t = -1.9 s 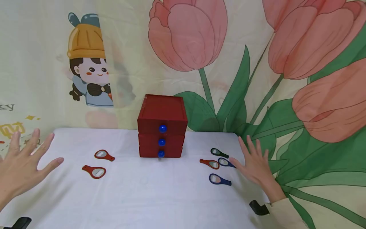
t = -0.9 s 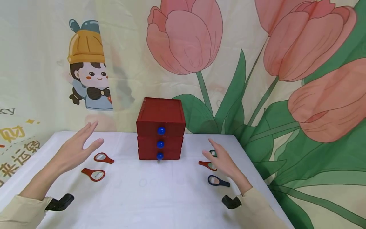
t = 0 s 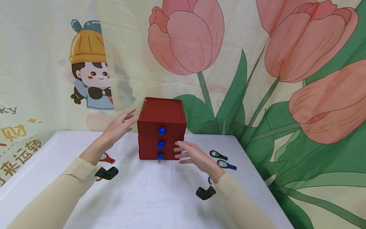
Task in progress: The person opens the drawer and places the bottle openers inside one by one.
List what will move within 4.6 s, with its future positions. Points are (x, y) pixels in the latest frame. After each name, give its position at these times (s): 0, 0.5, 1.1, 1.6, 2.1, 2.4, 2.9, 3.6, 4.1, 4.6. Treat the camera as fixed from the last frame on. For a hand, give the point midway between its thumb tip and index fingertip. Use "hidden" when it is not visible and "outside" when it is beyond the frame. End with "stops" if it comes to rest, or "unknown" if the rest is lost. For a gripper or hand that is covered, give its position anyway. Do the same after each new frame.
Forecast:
red drawer with blue knob: (162, 130) (162, 130) (162, 130) (162, 130) (162, 130) (161, 129) (162, 129) (162, 132) (161, 136) (161, 139)
right hand: (175, 144) (164, 137) (159, 134) (158, 134) (157, 132) (157, 131) (158, 131) (158, 135) (158, 139) (158, 144)

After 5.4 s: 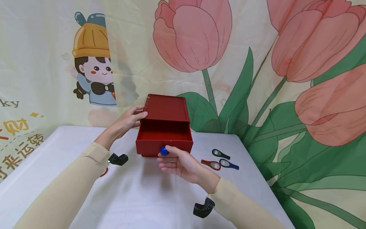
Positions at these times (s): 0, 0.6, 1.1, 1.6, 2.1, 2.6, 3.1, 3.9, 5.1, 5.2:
blue bottle opener: hidden (221, 180) (221, 180) (221, 180) (221, 180) (221, 180) (221, 180) (221, 180) (217, 177) (216, 174)
right hand: (161, 151) (161, 155) (161, 157) (175, 161) (202, 159) (217, 162) (218, 172) (217, 179) (215, 177) (214, 175)

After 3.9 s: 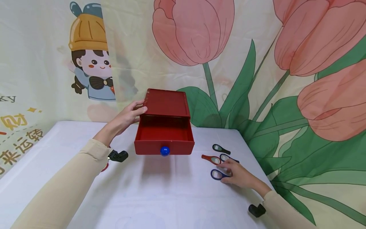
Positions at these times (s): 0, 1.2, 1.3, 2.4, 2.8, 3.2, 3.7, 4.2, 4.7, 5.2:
blue bottle opener: (220, 176) (218, 173) (217, 170) (198, 123) (178, 124) (166, 125) (157, 131) (152, 136) stops
right hand: (218, 174) (215, 173) (215, 171) (195, 125) (176, 124) (164, 125) (155, 131) (149, 136) (150, 137) (175, 128)

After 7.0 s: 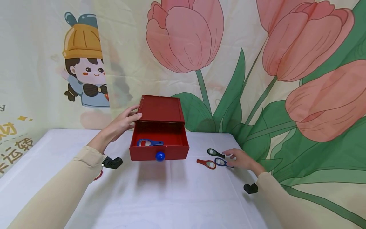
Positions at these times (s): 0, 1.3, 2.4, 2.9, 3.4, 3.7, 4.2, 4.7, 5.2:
blue bottle opener: (224, 163) (225, 162) (219, 139) (210, 132) (199, 128) (192, 127) (181, 129) (170, 131) (163, 136)
right hand: (224, 159) (225, 163) (218, 141) (210, 134) (199, 129) (192, 128) (182, 129) (171, 132) (164, 136)

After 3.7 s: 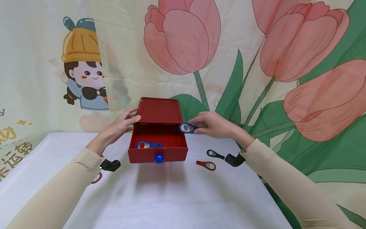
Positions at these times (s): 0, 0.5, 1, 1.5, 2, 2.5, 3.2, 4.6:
blue bottle opener: (189, 128) (179, 130) (168, 133) (161, 137) (158, 143) (158, 145) (158, 142) (158, 142)
right hand: (190, 130) (180, 131) (169, 133) (162, 138) (159, 142) (160, 143) (176, 132) (170, 173)

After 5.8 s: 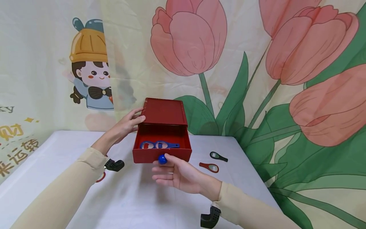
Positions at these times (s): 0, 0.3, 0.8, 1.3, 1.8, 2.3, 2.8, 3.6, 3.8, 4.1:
red drawer with blue knob: (162, 147) (162, 146) (162, 144) (162, 142) (163, 138) (163, 135) (163, 132) stops
right hand: (158, 160) (157, 159) (157, 153) (158, 148) (158, 142) (159, 138) (158, 135) stops

